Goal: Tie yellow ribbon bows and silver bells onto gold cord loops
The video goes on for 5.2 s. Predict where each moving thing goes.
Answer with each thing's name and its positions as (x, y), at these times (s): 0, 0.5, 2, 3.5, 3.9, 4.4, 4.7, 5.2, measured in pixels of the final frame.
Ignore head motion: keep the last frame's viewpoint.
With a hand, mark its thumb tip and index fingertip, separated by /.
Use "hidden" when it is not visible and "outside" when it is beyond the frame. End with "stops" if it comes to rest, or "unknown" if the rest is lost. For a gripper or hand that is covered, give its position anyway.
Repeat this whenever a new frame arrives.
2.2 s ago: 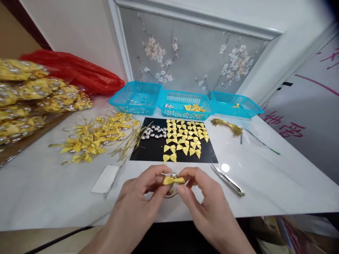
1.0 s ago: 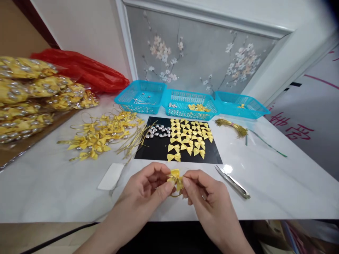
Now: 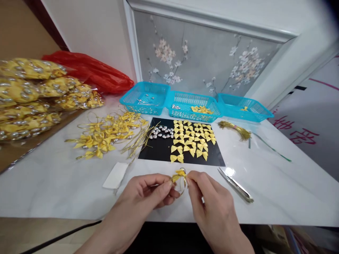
yellow bow with silver bell and gold loop: (179, 176) (176, 177) (171, 184) (168, 183) (165, 181) (169, 186) (167, 181) (156, 183)
left hand: (176, 182)/(178, 187) (166, 178)/(166, 184) (176, 184)/(178, 184) (164, 186)/(165, 176) (167, 183)/(169, 176) (174, 189)/(176, 188) (172, 187)/(171, 189) (160, 185)/(162, 185)
right hand: (193, 180)/(185, 182) (189, 185)/(181, 193) (181, 197)/(171, 189) (176, 187)/(170, 189) (179, 186)/(168, 189) (186, 187)/(173, 194) (181, 184)/(175, 180) (168, 184)/(162, 184)

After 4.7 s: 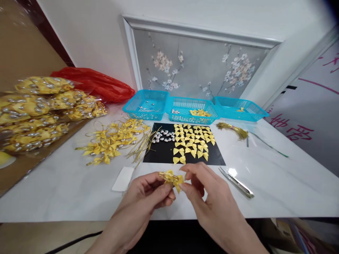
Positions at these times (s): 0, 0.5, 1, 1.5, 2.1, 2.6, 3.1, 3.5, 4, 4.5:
yellow bow with silver bell and gold loop: (172, 179) (163, 181) (149, 190) (147, 188) (83, 178) (73, 172) (79, 158) stops
left hand: (177, 183)/(177, 185) (167, 183)/(168, 183) (149, 190)/(149, 200) (147, 188)/(146, 190) (108, 213)/(120, 214) (102, 219)/(118, 217) (118, 203)/(124, 204) (134, 171)/(135, 168) (105, 173)/(107, 168) (122, 191)/(123, 174)
right hand: (186, 181)/(180, 178) (174, 181)/(169, 181) (155, 180)/(159, 196) (150, 174)/(153, 187) (81, 167)/(83, 176) (61, 173)/(67, 166) (143, 159)/(135, 158) (204, 195)/(197, 199) (190, 185)/(188, 195) (198, 167)/(201, 179)

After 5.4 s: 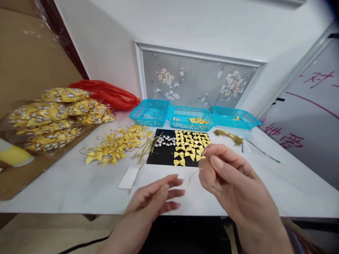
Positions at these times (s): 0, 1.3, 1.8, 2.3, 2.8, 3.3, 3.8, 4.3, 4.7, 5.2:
yellow ribbon bow: (179, 162) (179, 162) (179, 162) (179, 162) (179, 162) (179, 162) (179, 162) (181, 160) (183, 157) (203, 171)
sewing needle with thread: (202, 157) (200, 180) (195, 185) (197, 183) (202, 185) (221, 181) hidden hidden hidden hidden
left hand: (166, 183)/(174, 178) (194, 202)/(199, 215) (192, 205)/(187, 217) (188, 197)/(174, 201) (189, 197)/(170, 200) (186, 210)/(171, 206) (189, 200)/(180, 200) (177, 160)/(182, 160) (181, 158)/(184, 161) (205, 171)/(200, 174)
right hand: (212, 157)/(206, 156) (209, 182)/(199, 175) (206, 186)/(195, 180) (206, 183)/(195, 178) (211, 184)/(200, 182) (227, 181)/(217, 176) (229, 175)/(225, 174) (242, 175)/(238, 181) (233, 173)/(224, 184) (204, 170)/(200, 183)

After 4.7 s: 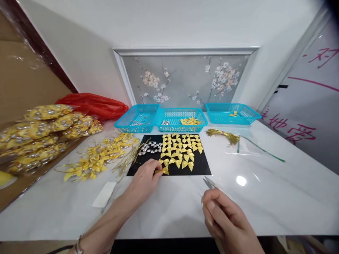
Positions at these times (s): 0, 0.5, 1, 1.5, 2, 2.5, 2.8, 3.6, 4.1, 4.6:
yellow ribbon bow: (163, 170) (171, 193) (158, 193) (153, 202) (149, 201) (144, 215) (143, 219) (145, 222) (147, 222) (148, 224)
sewing needle with thread: hidden hidden (180, 199) (161, 207) (154, 202) hidden hidden hidden hidden hidden
left hand: (161, 171)/(164, 175) (173, 194)/(169, 196) (159, 196)/(155, 190) (154, 205)/(152, 195) (150, 207)/(150, 196) (146, 209)/(150, 205) (147, 213)/(150, 210) (149, 217)/(153, 217) (147, 216)/(152, 215) (147, 219)/(151, 218)
right hand: (207, 195)/(201, 206) (173, 193)/(171, 208) (185, 196)/(177, 200) (171, 210)/(161, 210) (164, 212)/(148, 207) (167, 215)/(153, 217) (167, 216)/(151, 220) (164, 217)/(152, 226) (164, 219)/(152, 235) (163, 218)/(154, 233)

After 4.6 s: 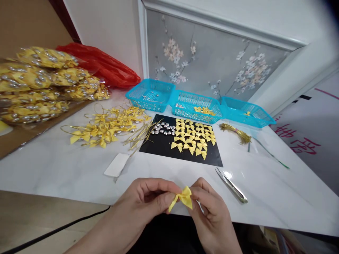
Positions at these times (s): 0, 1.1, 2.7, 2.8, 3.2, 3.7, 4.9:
yellow ribbon bow: (181, 197) (177, 199) (177, 183) (174, 181) (176, 178) stops
sewing needle with thread: hidden hidden hidden (189, 193) (185, 182) (186, 182) hidden
left hand: (180, 192)/(180, 192) (173, 192)/(176, 191) (167, 179)/(176, 182) (168, 178)/(176, 183) (156, 135)/(159, 135) (161, 132)/(160, 125) (177, 187)/(179, 185)
right hand: (187, 194)/(176, 205) (186, 196)/(176, 212) unknown

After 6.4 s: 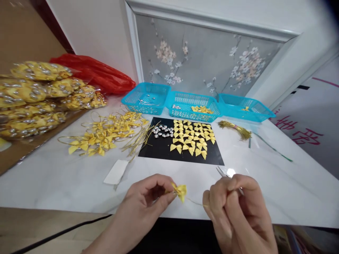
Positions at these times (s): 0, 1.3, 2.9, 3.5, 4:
yellow ribbon bow: (180, 191) (176, 190) (181, 200) (180, 222) (178, 223)
small silver bell: (175, 193) (173, 195) hidden (178, 224) (174, 226)
left hand: (174, 190)/(173, 195) (168, 193)/(173, 193) (173, 201)/(177, 209) (178, 216)/(169, 195) (181, 219)/(172, 200)
right hand: (227, 190)/(228, 190) (193, 200)/(182, 194) unknown

